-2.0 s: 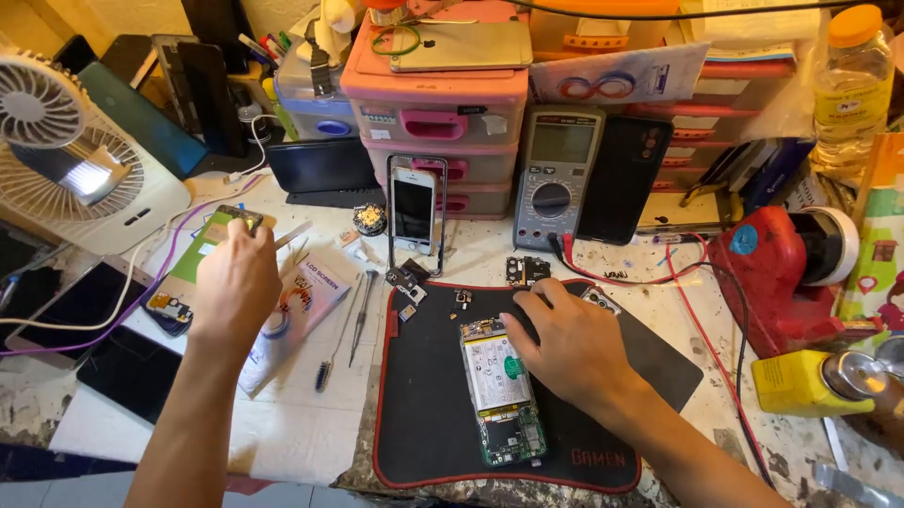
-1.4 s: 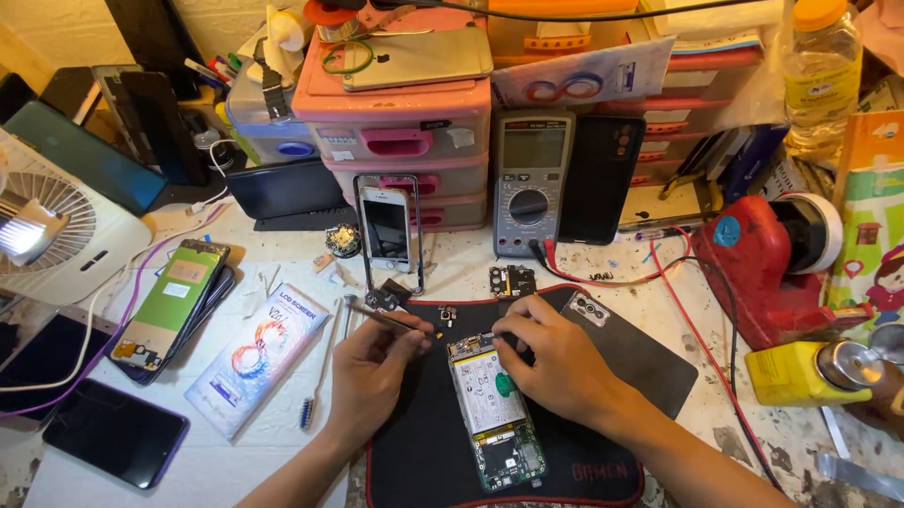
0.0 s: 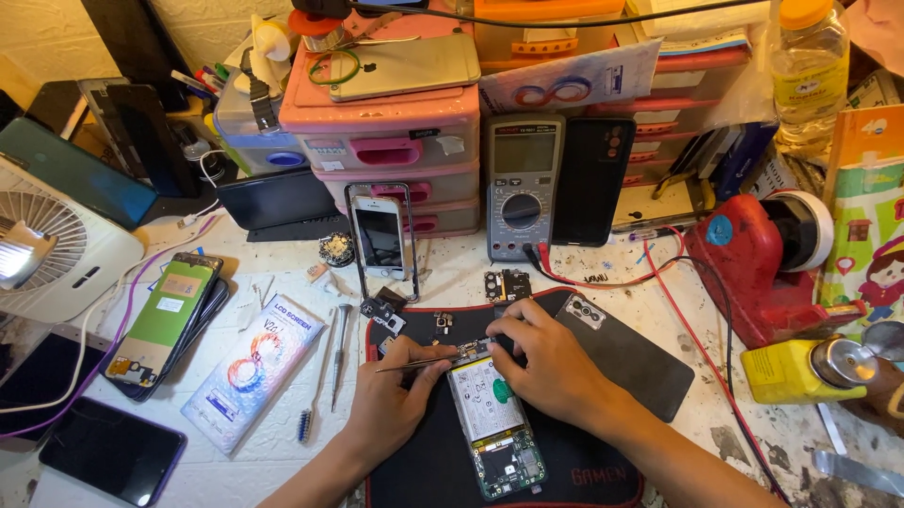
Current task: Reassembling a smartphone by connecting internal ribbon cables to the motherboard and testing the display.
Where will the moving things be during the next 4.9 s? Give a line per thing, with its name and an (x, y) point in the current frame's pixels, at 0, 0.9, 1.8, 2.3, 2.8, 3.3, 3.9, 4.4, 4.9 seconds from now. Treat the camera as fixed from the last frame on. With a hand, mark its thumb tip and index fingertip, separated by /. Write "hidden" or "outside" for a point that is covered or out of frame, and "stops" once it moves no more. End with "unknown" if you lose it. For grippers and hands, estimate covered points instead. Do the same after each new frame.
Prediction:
right hand: (489, 349)/(485, 333) (480, 364)/(479, 363) stops

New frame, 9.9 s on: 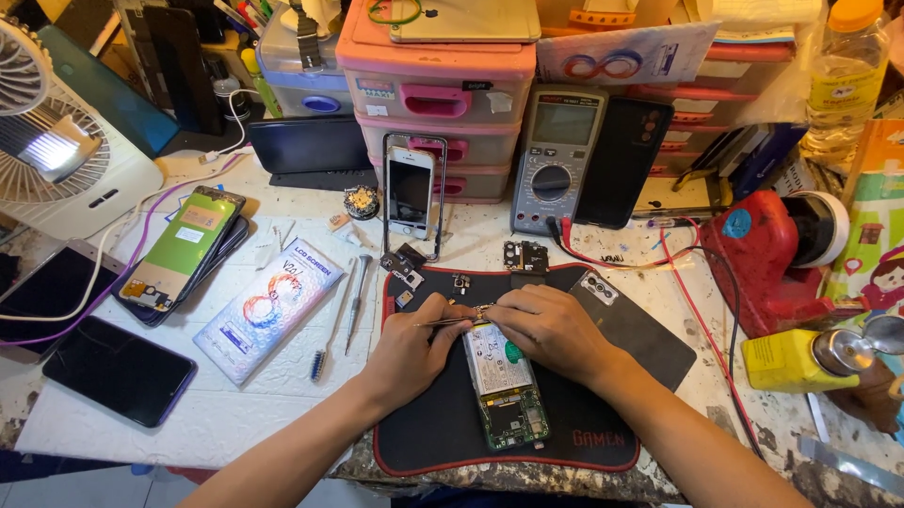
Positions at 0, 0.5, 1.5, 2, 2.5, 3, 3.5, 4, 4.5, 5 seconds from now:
metal tweezers: (445, 322) (445, 324) (445, 321) (446, 319) (442, 318) (428, 306) (424, 302) stops
left hand: (470, 320)/(462, 322) (469, 318)/(461, 319) (471, 319)/(460, 319) (467, 321)/(459, 320) (464, 318)/(456, 315) (458, 310)/(449, 307) (454, 305)/(447, 301) stops

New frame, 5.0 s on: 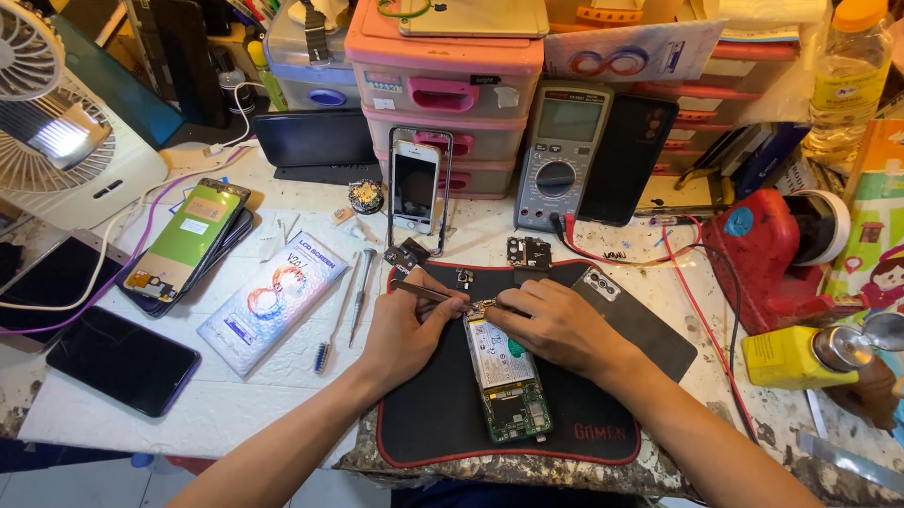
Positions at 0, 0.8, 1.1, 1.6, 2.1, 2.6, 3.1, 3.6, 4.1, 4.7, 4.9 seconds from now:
left hand: (458, 300)/(448, 296) (458, 298)/(451, 295) (457, 299)/(450, 296) (447, 297)/(442, 298) (447, 297)/(443, 300) (447, 296)/(445, 296) (447, 296)/(443, 294) (464, 302)/(455, 303) (470, 309)/(459, 310) stops

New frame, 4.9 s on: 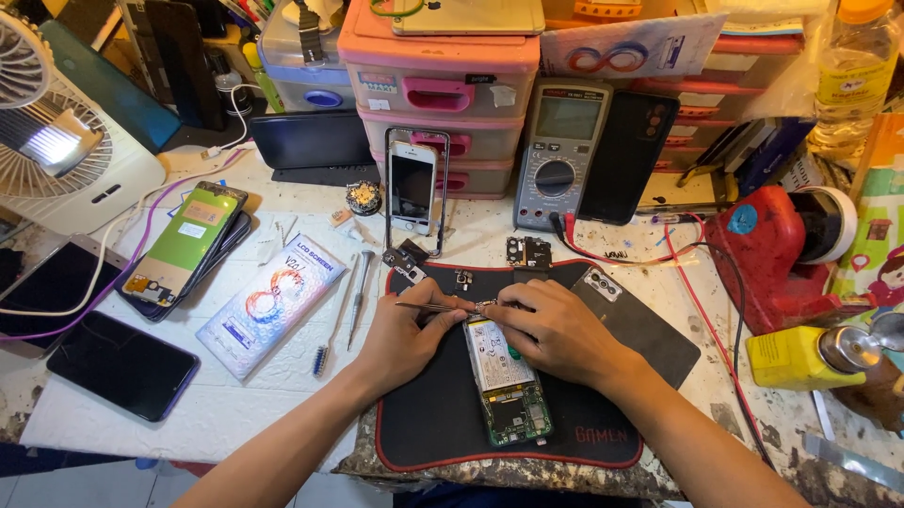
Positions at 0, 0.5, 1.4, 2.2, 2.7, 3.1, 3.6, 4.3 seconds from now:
metal tweezers: (432, 308) (415, 296) (414, 295) (414, 295) (412, 294) (413, 293) (411, 291) (408, 288)
left hand: (469, 310)/(458, 311) (448, 300)/(443, 303) (445, 299)/(441, 306) (444, 299)/(441, 303) (442, 299)/(440, 303) (443, 300)/(440, 302) (443, 297)/(441, 302) (437, 293)/(438, 300)
right hand: (497, 321)/(491, 320) (487, 329)/(484, 316) (482, 336)/(471, 318) (487, 334)/(472, 315) stops

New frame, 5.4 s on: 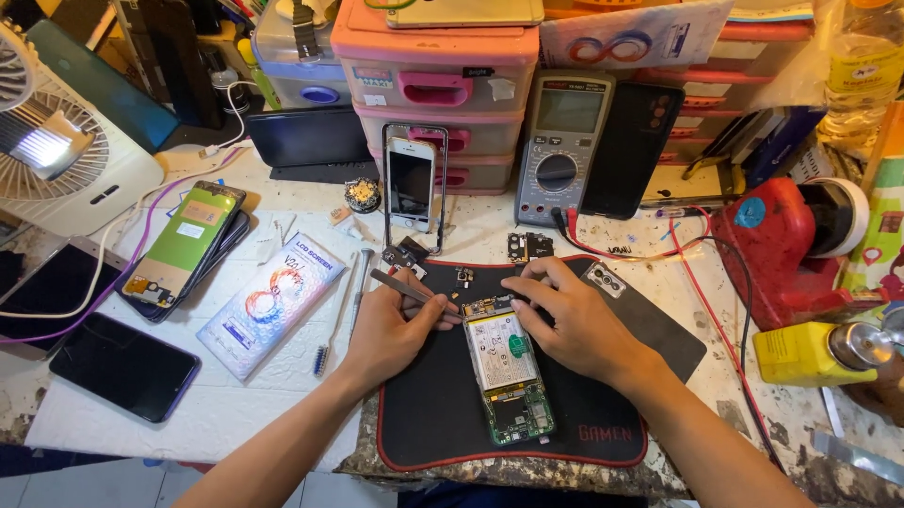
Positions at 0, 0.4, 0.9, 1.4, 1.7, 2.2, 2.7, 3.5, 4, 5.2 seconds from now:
left hand: (444, 297)/(441, 304) (442, 298)/(440, 304) (442, 297)/(440, 303) (443, 296)/(440, 303) (444, 297)/(441, 304) (443, 296)/(440, 304) (440, 295)/(438, 303) (435, 286)/(432, 292) (432, 281)/(431, 288) (431, 278)/(429, 285)
right hand: (517, 303)/(508, 285) (514, 303)/(507, 286) (513, 305)/(507, 287) (513, 304)/(505, 287) (512, 304)/(504, 287) (513, 305)/(504, 286) (511, 309)/(501, 291) (499, 326)/(484, 313) stops

